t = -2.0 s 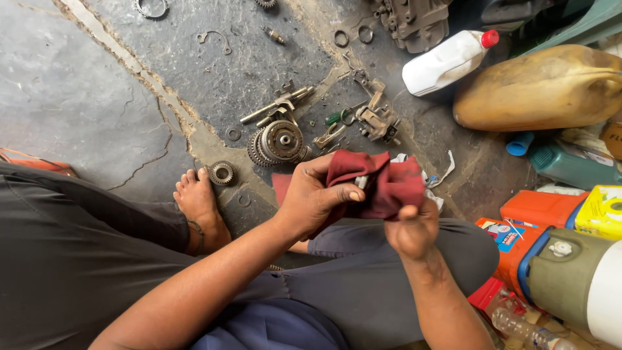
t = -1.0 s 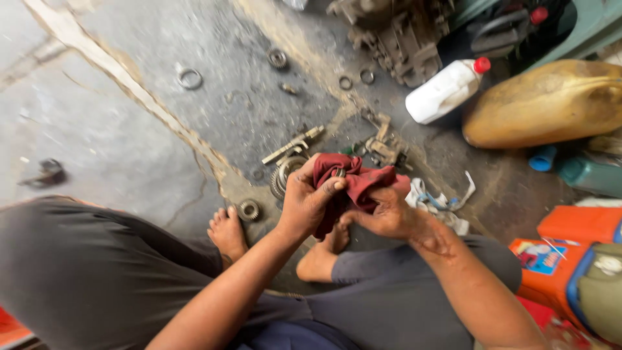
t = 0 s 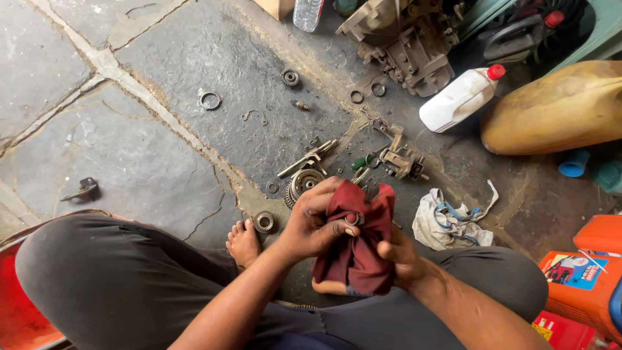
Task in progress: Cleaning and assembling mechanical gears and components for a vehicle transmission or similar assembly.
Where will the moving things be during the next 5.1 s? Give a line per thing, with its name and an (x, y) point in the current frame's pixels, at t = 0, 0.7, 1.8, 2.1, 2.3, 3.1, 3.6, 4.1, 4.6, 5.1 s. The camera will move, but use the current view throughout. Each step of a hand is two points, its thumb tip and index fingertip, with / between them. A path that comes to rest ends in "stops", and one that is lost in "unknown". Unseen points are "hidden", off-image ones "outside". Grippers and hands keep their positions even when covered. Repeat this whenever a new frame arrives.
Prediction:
dark red cloth rag: (358, 238) (364, 201) (367, 199) (377, 192) (386, 205) (378, 213) (341, 250) (370, 186) (366, 189) (356, 192)
small steel shaft nut: (353, 220) (346, 191) (309, 170) (324, 179) (330, 180) (345, 206) hidden hidden hidden hidden
left hand: (355, 227)/(353, 205) (352, 204)/(349, 198) (316, 188)/(326, 160) (329, 192)/(334, 157) (334, 195)/(340, 163) (346, 217)/(350, 192) (342, 212)/(339, 193) (347, 196)/(340, 196) (352, 205)/(339, 200) (350, 203)/(347, 182)
right hand: (385, 244)/(343, 220) (348, 228)/(346, 202) (396, 216)/(365, 182) (419, 197)/(385, 157) (433, 196)/(411, 167) (360, 232)/(347, 194) (355, 231)/(349, 198) (354, 199)/(350, 185) (357, 188)/(352, 183) (362, 178)/(357, 173)

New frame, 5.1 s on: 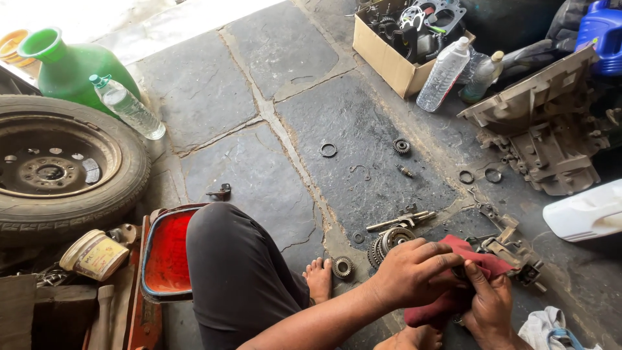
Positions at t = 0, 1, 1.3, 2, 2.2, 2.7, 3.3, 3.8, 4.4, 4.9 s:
dark red cloth rag: (462, 277) (532, 288) (495, 296) (464, 285) outside (450, 323) (445, 317) (455, 316) (474, 297) (371, 288)
small steel shaft nut: hidden (445, 262) (447, 263) (450, 273) (447, 286) (446, 292) (444, 278) (445, 299) (431, 273) (426, 271)
left hand: (455, 280)/(458, 257) (435, 251)/(446, 265) (436, 252)/(447, 269) (448, 286)/(452, 269) (442, 297)/(455, 273) (447, 310)/(450, 284) (444, 288)/(453, 259) (447, 317)/(448, 287) (434, 261)/(433, 288) (413, 250)/(419, 290)
right hand: (473, 266)/(468, 258) (559, 315)/(557, 288) (521, 313)/(530, 295) (449, 328)/(442, 295) (498, 340)/(439, 296) outside/(425, 306) (478, 336)/(443, 285) (457, 349)/(440, 312) (488, 330)/(471, 301) outside

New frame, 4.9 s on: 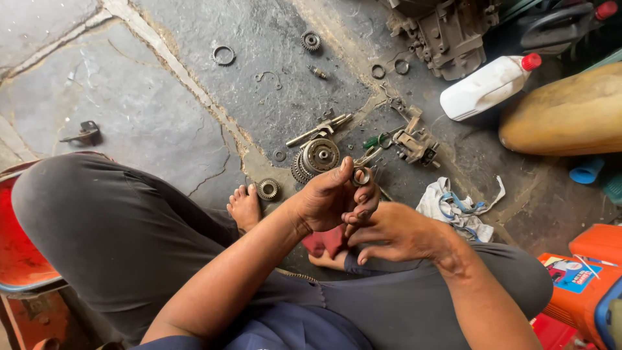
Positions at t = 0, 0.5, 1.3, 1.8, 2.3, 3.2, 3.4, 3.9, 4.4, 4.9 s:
small steel shaft nut: (361, 176) (375, 190) (339, 148) stops
left hand: (346, 156)/(355, 196) (370, 189)/(387, 209) (318, 138)/(320, 136) (331, 151)/(332, 143) stops
right hand: (367, 262)/(362, 246) (375, 209)/(371, 185) (337, 159)/(337, 140) (342, 159)/(336, 141) (337, 162)/(338, 141) stops

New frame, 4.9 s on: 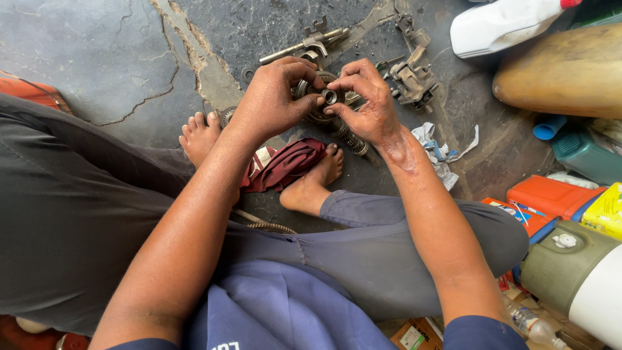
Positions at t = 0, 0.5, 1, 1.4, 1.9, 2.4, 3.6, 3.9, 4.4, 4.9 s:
small steel shaft nut: (329, 96) (328, 97) (330, 97) (328, 97) (327, 95) (327, 93) (312, 93) (314, 91) (316, 95) (318, 96)
left hand: (319, 101)/(318, 84) (312, 98)/(315, 84) (311, 96)/(315, 83) (314, 99)/(315, 86) (319, 103)/(316, 85) (317, 117)/(320, 70) (308, 122)/(311, 68) (311, 123)/(315, 71) (315, 129)/(317, 74) (316, 131)/(320, 75)
right hand: (324, 113)/(330, 86) (325, 116)/(324, 87) (326, 121)/(328, 84) (328, 109)/(327, 88) (328, 109)/(328, 89) (323, 104)/(327, 85) (310, 104)/(306, 82) (315, 105)/(310, 81) (319, 109)/(308, 85) (325, 105)/(318, 87)

